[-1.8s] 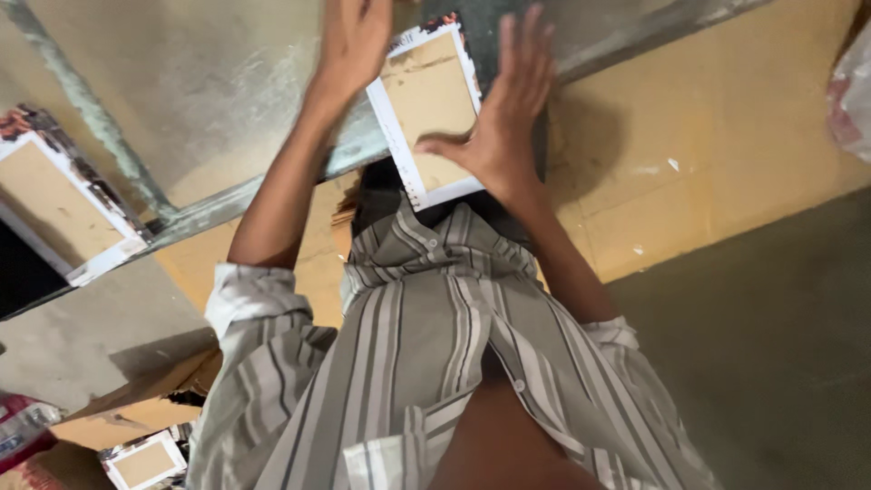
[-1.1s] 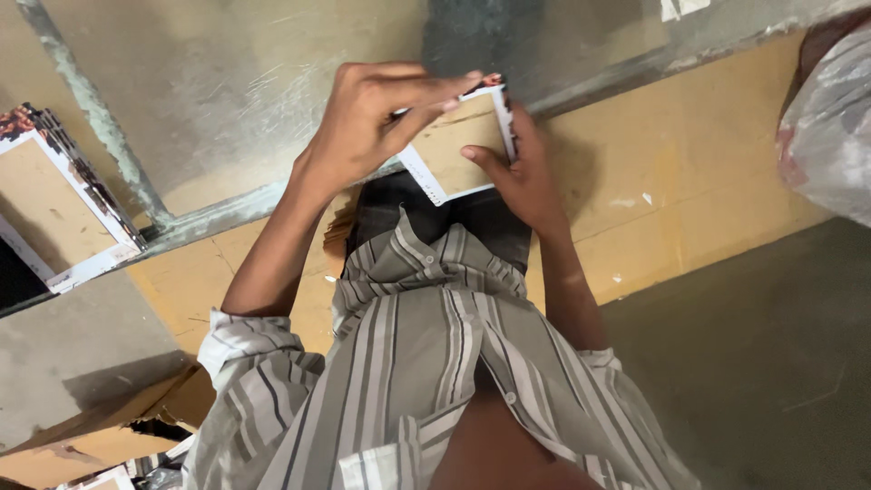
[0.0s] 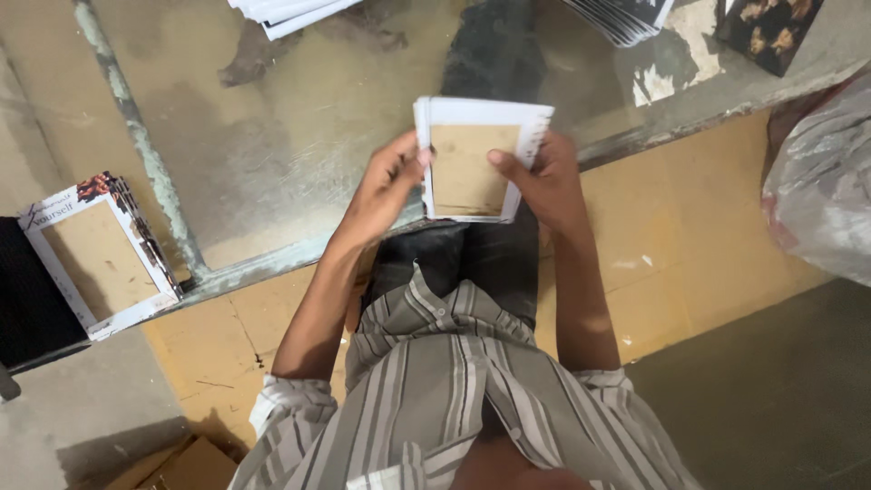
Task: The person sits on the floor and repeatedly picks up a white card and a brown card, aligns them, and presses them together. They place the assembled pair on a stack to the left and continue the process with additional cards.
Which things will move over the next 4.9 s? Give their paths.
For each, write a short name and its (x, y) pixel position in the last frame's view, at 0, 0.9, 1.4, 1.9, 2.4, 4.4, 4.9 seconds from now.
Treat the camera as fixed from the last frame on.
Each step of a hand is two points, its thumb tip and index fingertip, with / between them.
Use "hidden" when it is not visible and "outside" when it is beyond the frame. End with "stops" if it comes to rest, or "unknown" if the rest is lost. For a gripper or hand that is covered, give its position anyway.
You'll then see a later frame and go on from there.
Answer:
cardboard cover wrapped in white collage-print paper: (475, 161) (461, 182) (457, 185) (455, 186) (456, 186) (440, 192) (446, 201)
left hand: (431, 155)/(448, 146) (389, 126)/(428, 144) (406, 133)/(423, 156) (418, 132)/(428, 145) (416, 157)/(425, 140) unknown
right hand: (498, 153)/(497, 140) (509, 124)/(495, 129) (498, 131)/(493, 130) (496, 135)/(491, 130) (494, 137)/(492, 133) (452, 194)/(469, 150) (452, 195)/(512, 130)

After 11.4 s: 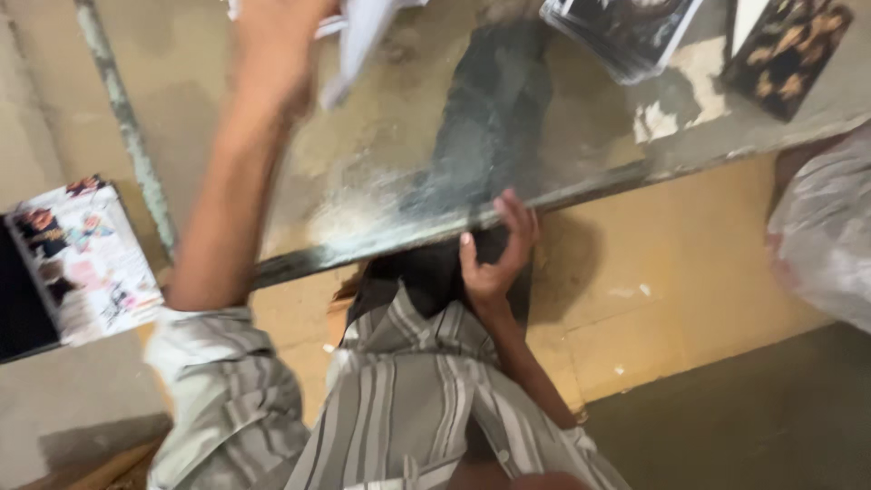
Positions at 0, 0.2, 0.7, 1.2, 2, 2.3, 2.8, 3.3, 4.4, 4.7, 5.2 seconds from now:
cardboard cover wrapped in white collage-print paper: hidden (491, 121) (444, 168) (429, 167) (215, 196) (360, 213) (410, 240) (427, 190) (421, 191) (430, 165) (419, 214)
dark speckled cover with white border: hidden (513, 173) (490, 223) (459, 207) (590, 94) (590, 94) (590, 94) (590, 94) (590, 94) (590, 94) hidden
right hand: (464, 233)/(499, 200) (480, 221)/(523, 160) (493, 226)/(498, 197) (500, 226)/(498, 214) (505, 103)/(482, 54) (414, 247)/(404, 219) (448, 236)/(438, 210) (466, 162)/(453, 138) (397, 220)/(465, 139) (431, 212)/(503, 154) (476, 220)/(473, 204)

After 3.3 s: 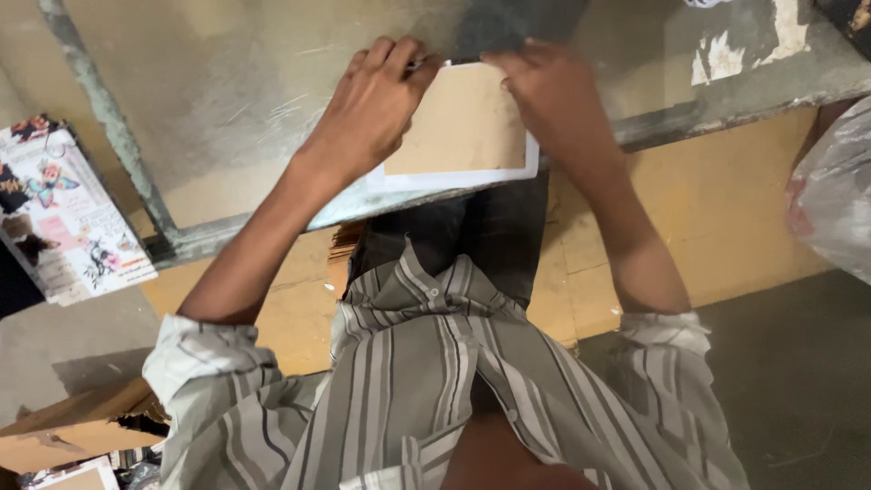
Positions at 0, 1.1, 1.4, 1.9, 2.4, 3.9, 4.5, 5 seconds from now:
cardboard cover wrapped in white collage-print paper: (456, 122) (448, 123) (460, 91) (447, 156) (474, 108) (498, 96) (486, 135) (487, 137)
left hand: (396, 99)/(429, 60) (412, 85)/(386, 50) (415, 104)/(381, 126) (418, 146)/(461, 69) (410, 95)/(455, 40) (456, 101)/(423, 123) (454, 56)/(465, 94) (455, 44)/(451, 98)
right hand: (505, 84)/(489, 53) (420, 158)/(504, 53) (461, 151)/(553, 76) (514, 161)/(511, 140) (524, 79)/(509, 43) (536, 113)/(594, 56) (572, 60)/(532, 65) (556, 70)/(538, 79)

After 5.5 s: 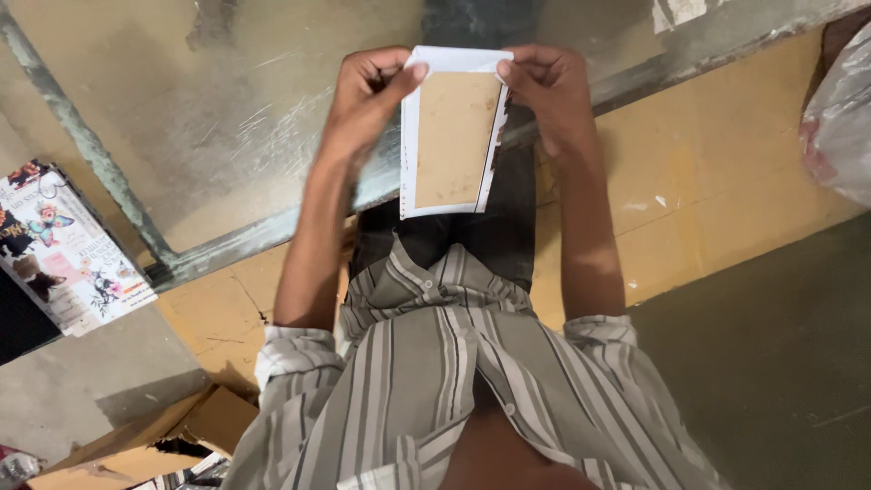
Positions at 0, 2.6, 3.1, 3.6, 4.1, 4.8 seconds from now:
cardboard cover wrapped in white collage-print paper: (455, 133) (407, 151) (479, 43) (453, 107) (461, 118) (459, 129)
left hand: (428, 71)/(430, 82) (441, 35)/(433, 23) (382, 68)/(383, 55) (387, 68)/(431, 75) (380, 57)/(412, 106) (423, 90)/(431, 73)
right hand: (499, 68)/(496, 61) (406, 179)/(503, 73) (529, 123)/(612, 82) (540, 105)/(517, 63) (559, 69)/(532, 101) (526, 89)/(524, 84)

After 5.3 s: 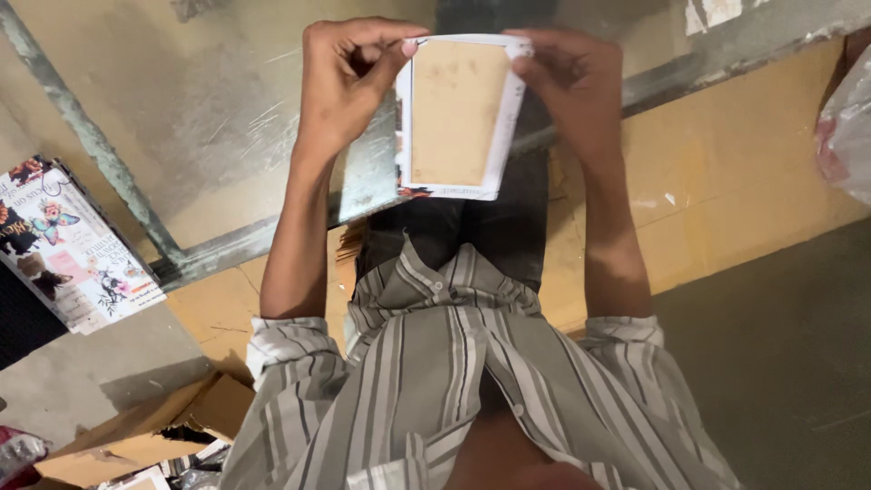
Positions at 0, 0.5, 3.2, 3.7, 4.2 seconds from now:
cardboard cover wrapped in white collage-print paper: (457, 117) (437, 134) (68, 331) outside outside
left hand: (411, 45)/(423, 33) (412, 115)/(426, 74) (103, 303)/(39, 321) (201, 136)/(130, 110) unknown
right hand: (514, 62)/(512, 39) (457, 120)/(472, 67) (465, 174)/(536, 144) (468, 178)/(525, 152) (490, 195)/(566, 186)

